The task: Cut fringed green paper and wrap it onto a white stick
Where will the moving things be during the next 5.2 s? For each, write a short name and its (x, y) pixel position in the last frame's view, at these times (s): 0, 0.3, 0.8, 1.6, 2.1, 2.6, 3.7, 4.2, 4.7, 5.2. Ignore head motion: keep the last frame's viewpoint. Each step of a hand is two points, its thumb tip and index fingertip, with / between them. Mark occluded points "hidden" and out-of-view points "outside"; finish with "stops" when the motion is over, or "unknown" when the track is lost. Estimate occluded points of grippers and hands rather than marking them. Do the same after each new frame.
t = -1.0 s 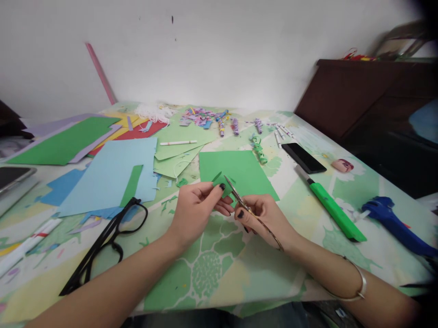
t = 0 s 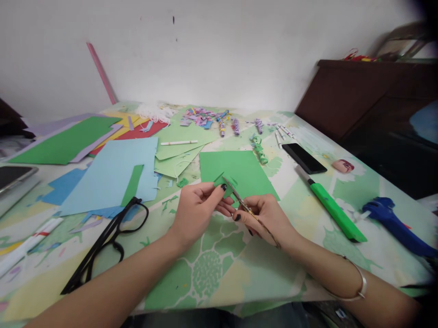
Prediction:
right hand: (225, 217)/(250, 225) (231, 212)/(240, 222) (225, 217)/(249, 224) (229, 214)/(241, 222) (225, 217)/(247, 224) (224, 218)/(248, 223) (234, 211)/(244, 223) (231, 213)/(246, 223) (227, 214)/(248, 225) (233, 212)/(241, 222)

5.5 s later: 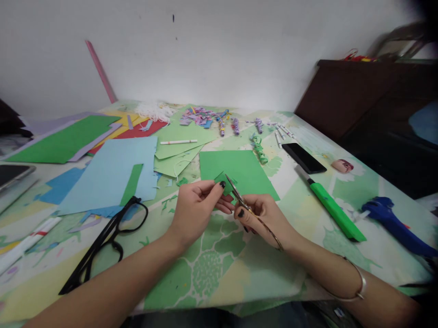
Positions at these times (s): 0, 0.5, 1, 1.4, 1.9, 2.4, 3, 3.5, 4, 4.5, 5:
right hand: (231, 210)/(240, 222) (225, 215)/(249, 222) (232, 213)/(241, 221) (228, 212)/(243, 223) (224, 219)/(248, 224) (230, 212)/(240, 221) (225, 215)/(247, 223) (224, 219)/(246, 223) (229, 213)/(244, 221) (226, 216)/(247, 223) (224, 219)/(248, 225)

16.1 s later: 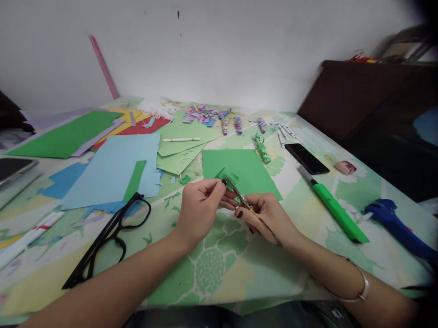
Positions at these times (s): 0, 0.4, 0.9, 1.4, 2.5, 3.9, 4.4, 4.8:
gold-handled metal scissors: (246, 204) (246, 204) (246, 204) (246, 205) (245, 205) (246, 204) (268, 186) (260, 191)
fringed green paper strip: (226, 177) (226, 177) (225, 177) (225, 176) (225, 177) (226, 175) (225, 177) (229, 185)
left hand: (229, 183)/(235, 198) (228, 183)/(235, 197) (228, 183)/(233, 198) (228, 184)/(232, 199) (229, 184)/(233, 199) (230, 181)/(237, 194) (228, 183)/(228, 198) (237, 200)/(234, 212)
right hand: (227, 215)/(249, 224) (229, 212)/(245, 220) (232, 210)/(246, 222) (227, 216)/(248, 223) (229, 216)/(249, 223) (232, 212)/(248, 222) (249, 190)/(252, 196) (243, 195)/(242, 196)

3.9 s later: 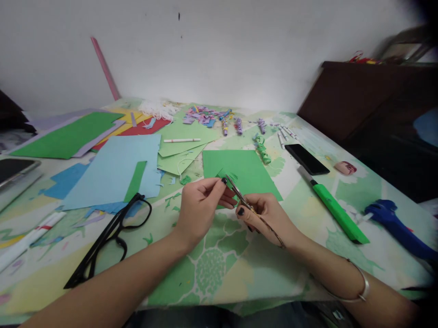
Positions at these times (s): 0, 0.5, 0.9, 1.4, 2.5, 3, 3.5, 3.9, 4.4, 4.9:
gold-handled metal scissors: (246, 204) (268, 187) (260, 192) (255, 188) (258, 183) (259, 181) (260, 175) (265, 189) (264, 197) (263, 197)
fringed green paper strip: (226, 176) (225, 178) (229, 186) (226, 188) (233, 194) (235, 196) (233, 176) (224, 181) stops
left hand: (230, 182)/(237, 195) (229, 183)/(228, 199) (237, 201)/(234, 212) (244, 205)/(241, 196) (237, 193)/(241, 186) (240, 192)/(248, 196) (241, 165)/(236, 172) (237, 164)/(233, 171) stops
right hand: (232, 212)/(248, 222) (249, 191)/(252, 196) (243, 196)/(242, 196) (242, 188)/(238, 190) (245, 185)/(239, 183) (246, 179)/(240, 178) (250, 175)/(247, 180) (253, 201)/(251, 203) (260, 204)/(255, 214) (263, 203)/(257, 214)

